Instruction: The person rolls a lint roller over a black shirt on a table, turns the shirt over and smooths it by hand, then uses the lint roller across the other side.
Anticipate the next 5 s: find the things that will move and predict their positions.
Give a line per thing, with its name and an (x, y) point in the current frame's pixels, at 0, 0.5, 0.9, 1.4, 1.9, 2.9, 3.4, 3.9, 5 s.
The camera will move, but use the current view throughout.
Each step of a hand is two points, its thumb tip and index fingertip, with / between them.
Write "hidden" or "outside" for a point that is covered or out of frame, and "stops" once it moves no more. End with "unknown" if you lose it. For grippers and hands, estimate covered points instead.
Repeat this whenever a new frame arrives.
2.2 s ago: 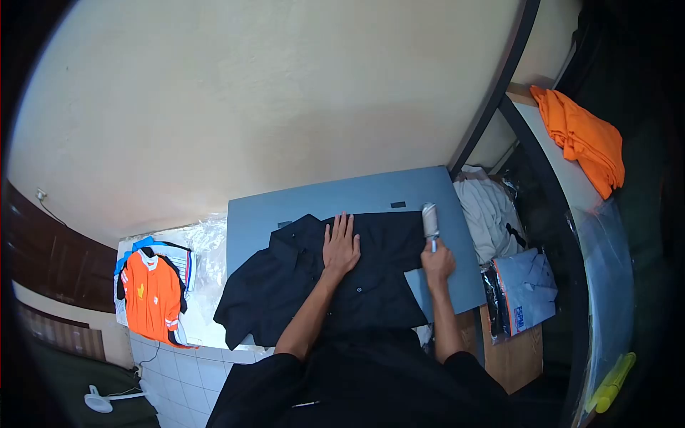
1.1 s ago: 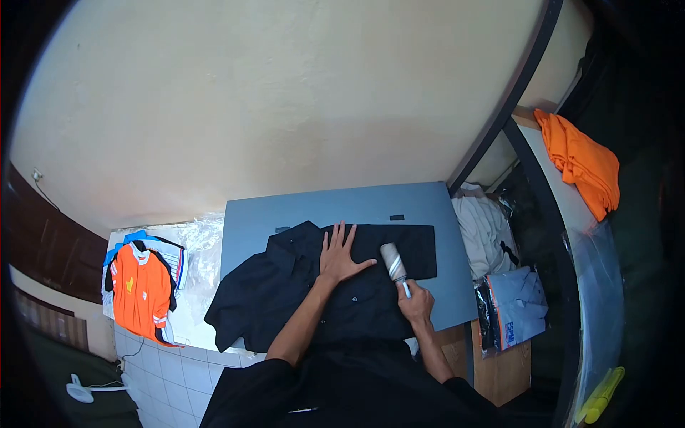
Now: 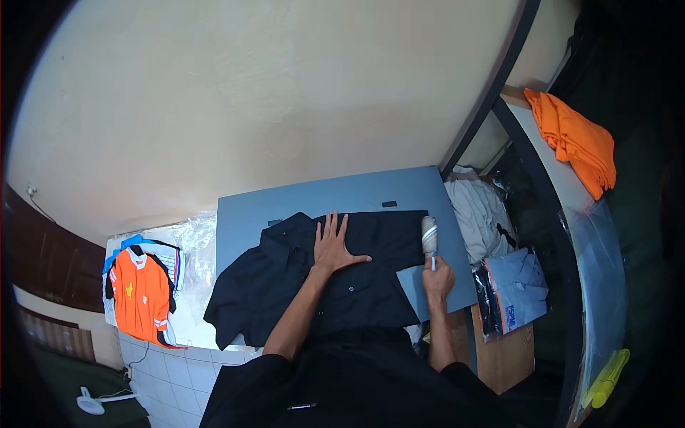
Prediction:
black button-up shirt: (320, 290) (320, 290) (320, 290) (320, 290) (320, 290) (317, 285) (347, 291) (335, 304) (330, 304)
lint roller: (429, 239) (423, 238) (347, 234) (421, 216) (425, 227) (443, 263) (425, 261) (443, 286) (375, 289)
right hand: (428, 256)/(432, 261) (424, 256)/(428, 262) (352, 252)/(360, 255) (420, 231)/(423, 239) (425, 243)/(430, 248) (440, 282)/(440, 288) (422, 282)/(420, 294) (439, 306)/(434, 311) (380, 308)/(386, 291)

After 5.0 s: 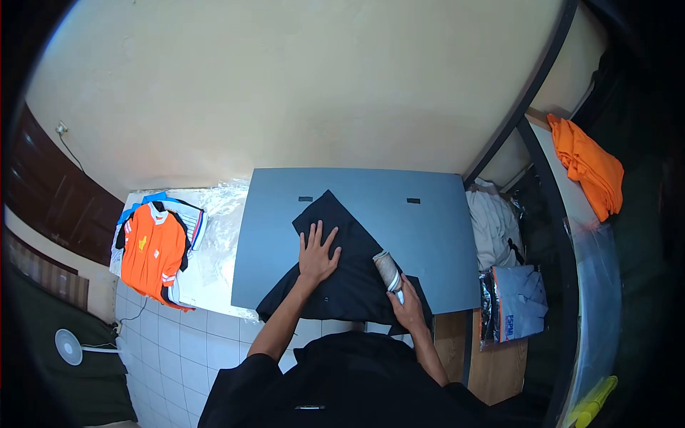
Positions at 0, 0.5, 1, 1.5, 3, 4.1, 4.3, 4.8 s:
lint roller: (389, 274) (397, 266) (402, 254) (360, 267) (320, 285) (368, 210) (344, 235) (325, 232)
left hand: (339, 248)/(334, 227) (355, 242)/(336, 220) (336, 230)/(329, 213) (325, 218)/(324, 201) (320, 210)/(323, 197) (311, 214)/(313, 196) (305, 213)/(295, 195) (294, 232)/(272, 215)
right hand: (390, 293)/(399, 278) (402, 285)/(408, 270) (405, 271)/(412, 271) (373, 282)/(381, 279) (340, 295)/(346, 289) (374, 225)/(380, 224) (356, 250)/(363, 245) (337, 246)/(344, 243)

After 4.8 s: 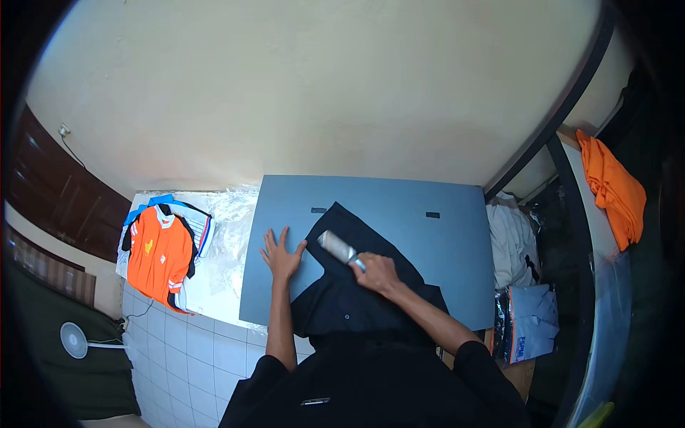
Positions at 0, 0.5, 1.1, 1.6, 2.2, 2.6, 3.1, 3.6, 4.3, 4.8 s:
lint roller: (339, 249) (330, 228) (318, 242) (326, 260) (350, 251) (421, 221) (455, 253) (455, 256) (444, 256) (439, 255)
left hand: (306, 245)/(283, 227) (306, 246)/(279, 223) (307, 247)/(279, 225) (307, 244)/(278, 225) (303, 245)/(279, 225) (311, 232)/(299, 211) (337, 210)/(336, 206) (329, 196)/(323, 190) (330, 202)/(327, 198) (356, 234)/(354, 213)
right hand: (351, 264)/(359, 261) (341, 244)/(349, 241) (332, 253)/(338, 249) (336, 276)/(344, 273) (360, 266)/(369, 264) (420, 240)/(422, 248) (450, 270)/(444, 281) (450, 273)/(444, 284) (441, 274)/(435, 285) (435, 275)/(434, 285)

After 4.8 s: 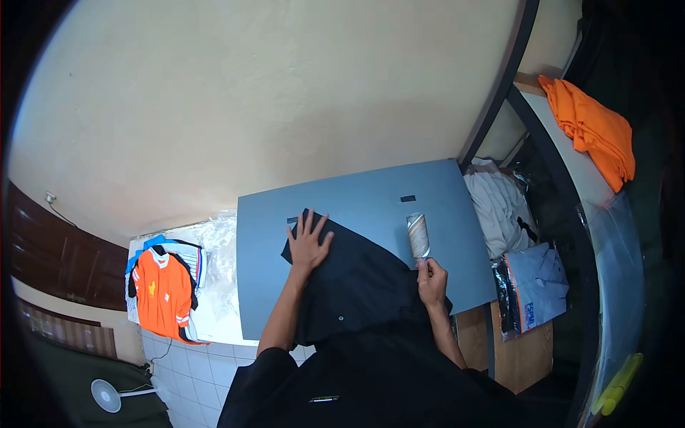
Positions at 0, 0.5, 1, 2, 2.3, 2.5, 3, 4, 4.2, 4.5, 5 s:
lint roller: (418, 239) (357, 267) (345, 260) (317, 269) (335, 241) (353, 227) (321, 244) (410, 191) (448, 169) (451, 150) (457, 149)
left hand: (333, 235)/(326, 215) (317, 217)/(310, 201) (313, 211)/(297, 195) (310, 212)/(291, 196) (302, 205)/(279, 192) (284, 220)/(272, 206) (288, 257)/(260, 236) (288, 257)/(261, 236) unknown
right hand: (419, 260)/(421, 270) (371, 283)/(379, 280) (357, 277)/(365, 275) (330, 282)/(336, 277) (342, 258)/(349, 260) (356, 246)/(365, 254) (332, 259)/(341, 256) (426, 190)/(432, 184) (454, 154)/(462, 150) (458, 137)/(463, 130) (466, 129)/(468, 120)

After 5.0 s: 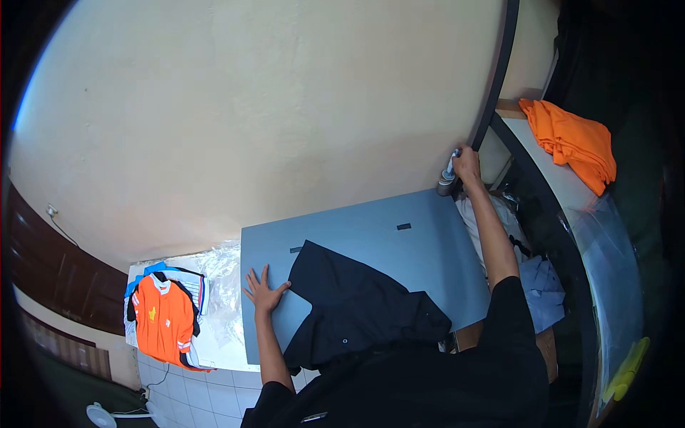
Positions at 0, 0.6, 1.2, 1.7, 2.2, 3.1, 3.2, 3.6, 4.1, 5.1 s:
black button-up shirt: (355, 310) (355, 310) (355, 310) (359, 310) (358, 314) (359, 359) (355, 372) (378, 385) (347, 413) (358, 300)
right hand: (455, 157)/(457, 149) (530, 159)/(551, 157) (523, 338)/(615, 368) (500, 347)/(600, 343) (443, 286)/(436, 274) (377, 347)/(383, 347) (384, 351)/(390, 357) (409, 393)/(418, 400) (461, 408)/(478, 405) (407, 274)/(421, 252)

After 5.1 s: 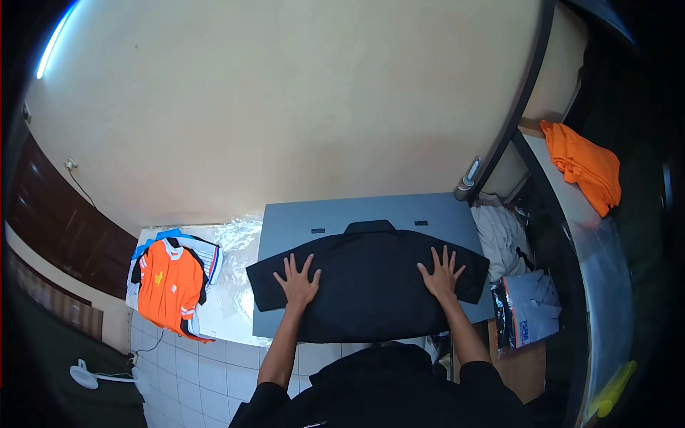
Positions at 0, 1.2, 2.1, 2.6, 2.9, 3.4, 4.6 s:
black button-up shirt: (369, 286) (377, 273) stops
right hand: (419, 266)/(434, 248) (426, 243)/(438, 226) unknown

